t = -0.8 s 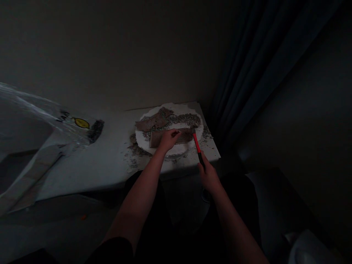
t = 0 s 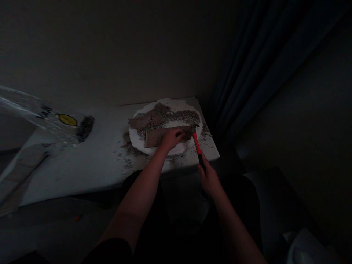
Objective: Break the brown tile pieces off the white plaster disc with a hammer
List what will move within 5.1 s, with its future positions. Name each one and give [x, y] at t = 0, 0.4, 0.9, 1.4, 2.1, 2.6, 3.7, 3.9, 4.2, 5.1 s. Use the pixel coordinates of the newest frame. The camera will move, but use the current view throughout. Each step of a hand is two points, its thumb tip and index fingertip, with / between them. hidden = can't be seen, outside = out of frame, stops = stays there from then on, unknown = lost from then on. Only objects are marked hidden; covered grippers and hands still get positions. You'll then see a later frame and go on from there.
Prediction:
hammer with red and black handle: [197, 146] [200, 144] [195, 148] [194, 149] [191, 151] [199, 149] stops
left hand: [185, 134]/[184, 136] [186, 135]/[184, 137] [186, 136]/[185, 137] [186, 140]/[182, 134] [179, 146]/[178, 137] [147, 161]/[146, 159] [171, 141]/[172, 140] [182, 136]/[183, 136] [185, 134]/[186, 133] [186, 135]/[185, 136]
right hand: [199, 166]/[201, 152] [201, 166]/[204, 149] [198, 167]/[200, 150] [196, 169]/[199, 152] [193, 170]/[196, 154] [199, 166]/[202, 152] stops

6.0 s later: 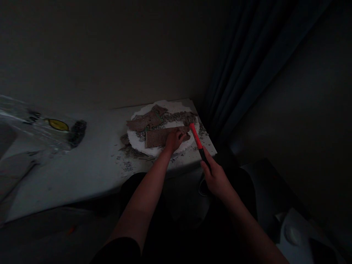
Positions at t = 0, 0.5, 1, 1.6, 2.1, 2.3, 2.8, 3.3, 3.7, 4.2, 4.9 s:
hammer with red and black handle: [199, 143] [197, 144] [196, 147] [195, 148] [195, 148] [199, 144] [196, 147] [192, 147] [191, 148] [192, 117] [181, 123]
left hand: [185, 135]/[184, 137] [185, 135]/[183, 137] [185, 135]/[183, 137] [185, 136]/[184, 138] [185, 136]/[184, 137] [185, 136]/[184, 137] [185, 137]/[184, 138] [184, 143]/[179, 134] [184, 147]/[180, 135] [194, 181]/[192, 170] [191, 193]/[188, 183]
right hand: [201, 164]/[202, 148] [200, 164]/[201, 147] [200, 164]/[201, 148] [199, 166]/[201, 150] [200, 166]/[201, 150] [200, 165]/[202, 149] [199, 167]/[201, 151] [197, 167]/[198, 151] [196, 168]/[197, 153] [197, 132]/[197, 121] [189, 132]/[191, 128]

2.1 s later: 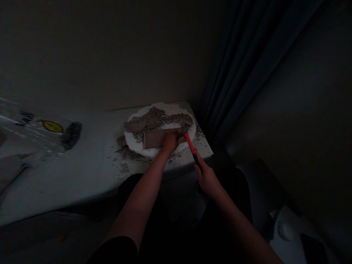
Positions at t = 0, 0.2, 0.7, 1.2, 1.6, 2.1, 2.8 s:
hammer with red and black handle: [192, 148] [195, 145] [193, 148] [189, 147] [188, 149] [189, 118] [178, 124]
left hand: [183, 137]/[181, 138] [183, 137]/[181, 138] [183, 138]/[181, 139] [181, 144]/[177, 135] [182, 148]/[177, 136] [191, 181]/[190, 171] [188, 193]/[186, 184]
right hand: [197, 165]/[198, 150] [197, 165]/[198, 150] [196, 167]/[197, 151] [194, 167]/[195, 152] [193, 168]/[194, 153] [194, 133]/[194, 122] [186, 133]/[188, 129]

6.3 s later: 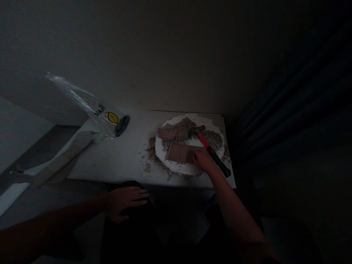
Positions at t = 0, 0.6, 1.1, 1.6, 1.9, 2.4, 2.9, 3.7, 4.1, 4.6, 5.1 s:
left hand: [127, 216]/[147, 204] [121, 219]/[143, 206] [120, 219]/[140, 206] [120, 220]/[139, 206] [120, 219]/[139, 206] [122, 218]/[141, 205] stops
right hand: [194, 157]/[193, 157] [194, 157]/[193, 157] [194, 157]/[194, 157] [194, 157]/[194, 157] [196, 157]/[195, 157] [194, 158]/[194, 159] [206, 157]/[205, 157] [204, 160]/[203, 159] stops

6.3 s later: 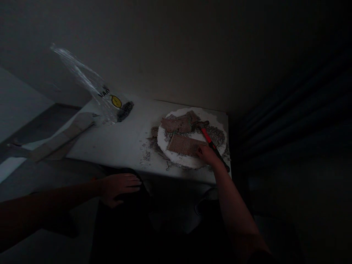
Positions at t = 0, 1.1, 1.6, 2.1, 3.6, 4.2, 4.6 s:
left hand: [122, 200]/[141, 191] [121, 200]/[140, 191] [121, 200]/[139, 191] [121, 200]/[139, 191] [121, 200]/[140, 192] [114, 206]/[133, 196] [113, 206]/[132, 195]
right hand: [198, 152]/[197, 152] [197, 151]/[197, 150] [198, 152]/[197, 152] [198, 152]/[198, 150] [200, 151]/[198, 148] [168, 156]/[171, 149] [201, 147]/[200, 146]

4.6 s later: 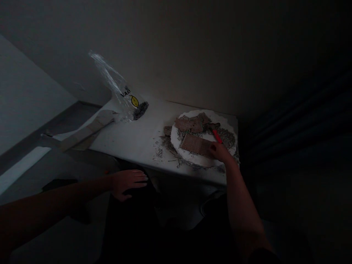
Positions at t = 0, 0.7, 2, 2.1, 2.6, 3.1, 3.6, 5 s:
left hand: [130, 194]/[147, 186] [136, 191]/[152, 184] [137, 191]/[154, 185] [137, 192]/[154, 185] [136, 192]/[154, 186] [136, 193]/[154, 189] [171, 175]/[175, 172] [211, 154]/[210, 152]
right hand: [212, 147]/[212, 146] [208, 151]/[207, 149] [210, 151]/[210, 151] [210, 151]/[209, 151] [212, 152]/[211, 153] [211, 152]/[210, 153] [219, 153]/[216, 149] [216, 155]/[214, 152]

